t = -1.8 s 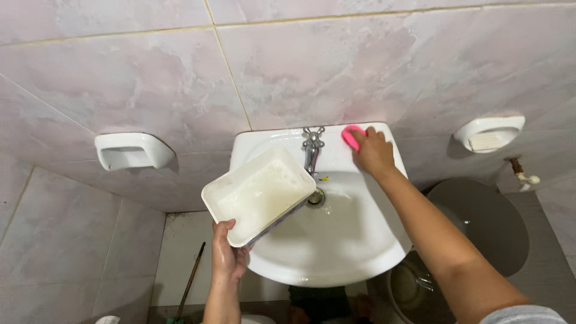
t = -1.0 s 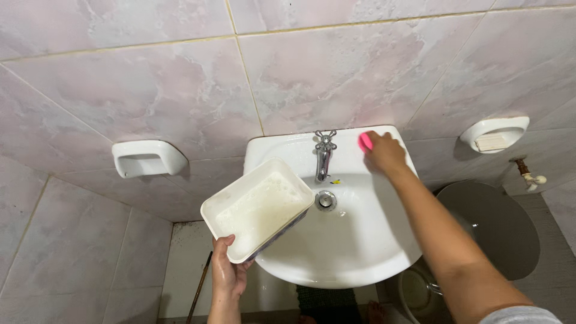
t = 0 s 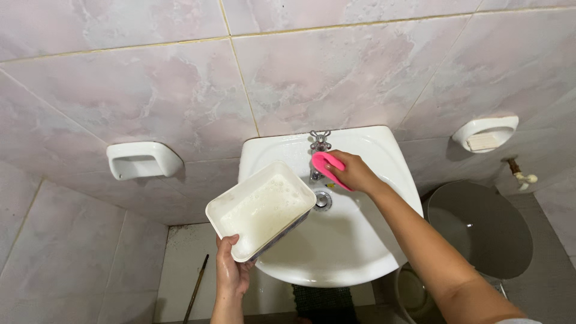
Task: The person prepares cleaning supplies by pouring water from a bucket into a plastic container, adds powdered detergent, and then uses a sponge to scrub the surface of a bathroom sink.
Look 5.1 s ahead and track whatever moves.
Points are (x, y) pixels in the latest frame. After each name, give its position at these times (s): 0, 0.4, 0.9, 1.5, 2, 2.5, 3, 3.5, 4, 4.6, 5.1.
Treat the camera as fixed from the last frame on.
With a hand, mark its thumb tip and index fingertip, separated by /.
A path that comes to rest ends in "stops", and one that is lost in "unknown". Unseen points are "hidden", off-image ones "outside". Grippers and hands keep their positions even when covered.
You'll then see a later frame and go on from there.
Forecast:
white rectangular plastic container: (261, 212) (260, 214) (264, 222) (266, 230) (269, 241) (270, 257) (259, 252) (257, 246) (262, 241) (271, 234) (276, 239)
pink sponge: (328, 167) (338, 146) (338, 149) (403, 193) (363, 152) (324, 175) (323, 182) (337, 223) (331, 214) (329, 209) (328, 204)
left hand: (235, 236)/(229, 224) (237, 243)/(232, 234) (247, 252)/(234, 239) (248, 264)/(240, 254) (249, 278)/(243, 265) (252, 296)/(245, 281) (239, 292)/(233, 279) (238, 285)/(229, 269) (242, 279)/(236, 262) (250, 272)/(237, 257) (257, 277)/(239, 259)
right hand: (326, 165)/(324, 154) (335, 148)/(340, 143) (341, 151)/(344, 142) (401, 198)/(397, 183) (367, 159)/(362, 146) (337, 179)/(322, 176) (330, 194)/(316, 181) (333, 221)/(330, 211) (323, 210)/(319, 198) (319, 222)/(314, 208) (331, 207)/(329, 202)

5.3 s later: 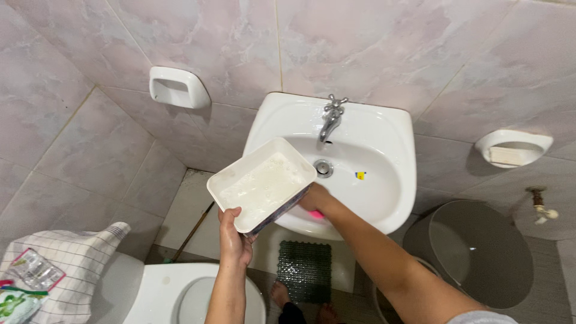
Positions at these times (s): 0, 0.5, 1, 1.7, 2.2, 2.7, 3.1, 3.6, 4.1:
white rectangular plastic container: (262, 185) (260, 186) (206, 179) (182, 173) (188, 175) (188, 173) (189, 177) (182, 178) (176, 179)
pink sponge: (316, 213) (378, 181) (269, 192) (256, 180) (256, 154) (261, 109) (251, 180) (259, 108) (243, 192)
left hand: (235, 209)/(232, 197) (236, 210)/(237, 201) (176, 207)/(175, 192) (151, 198)/(159, 190) (158, 199)/(160, 190) (159, 197)/(163, 188) (157, 201)/(160, 191) (150, 204)/(159, 197) (145, 204)/(149, 196)
right hand: (297, 196)/(297, 193) (368, 192)/(373, 175) (271, 204)/(263, 184) (254, 187)/(250, 172) (257, 165)/(258, 147) (257, 117)/(263, 108) (249, 189)/(254, 181) (258, 120)/(256, 106) (241, 201)/(242, 187)

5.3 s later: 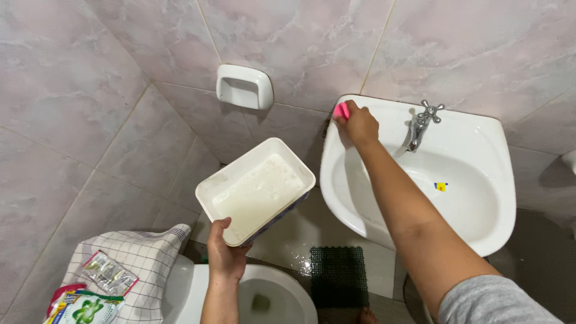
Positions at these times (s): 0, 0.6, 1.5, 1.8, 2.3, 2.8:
white rectangular plastic container: (256, 192) (254, 191) (261, 180) stops
pink sponge: (342, 112) (369, 111) (338, 173) (349, 122) (332, 162) (323, 159)
left hand: (227, 221)/(230, 211) (225, 220)/(230, 210) (234, 206)/(234, 197) (235, 201)/(241, 194) (240, 201)/(244, 193) (237, 206)/(242, 196)
right hand: (334, 123)/(344, 108) (358, 120)/(372, 110) (335, 179)/(341, 160) (342, 131)/(352, 121) (328, 169)/(330, 151) (319, 170)/(323, 153)

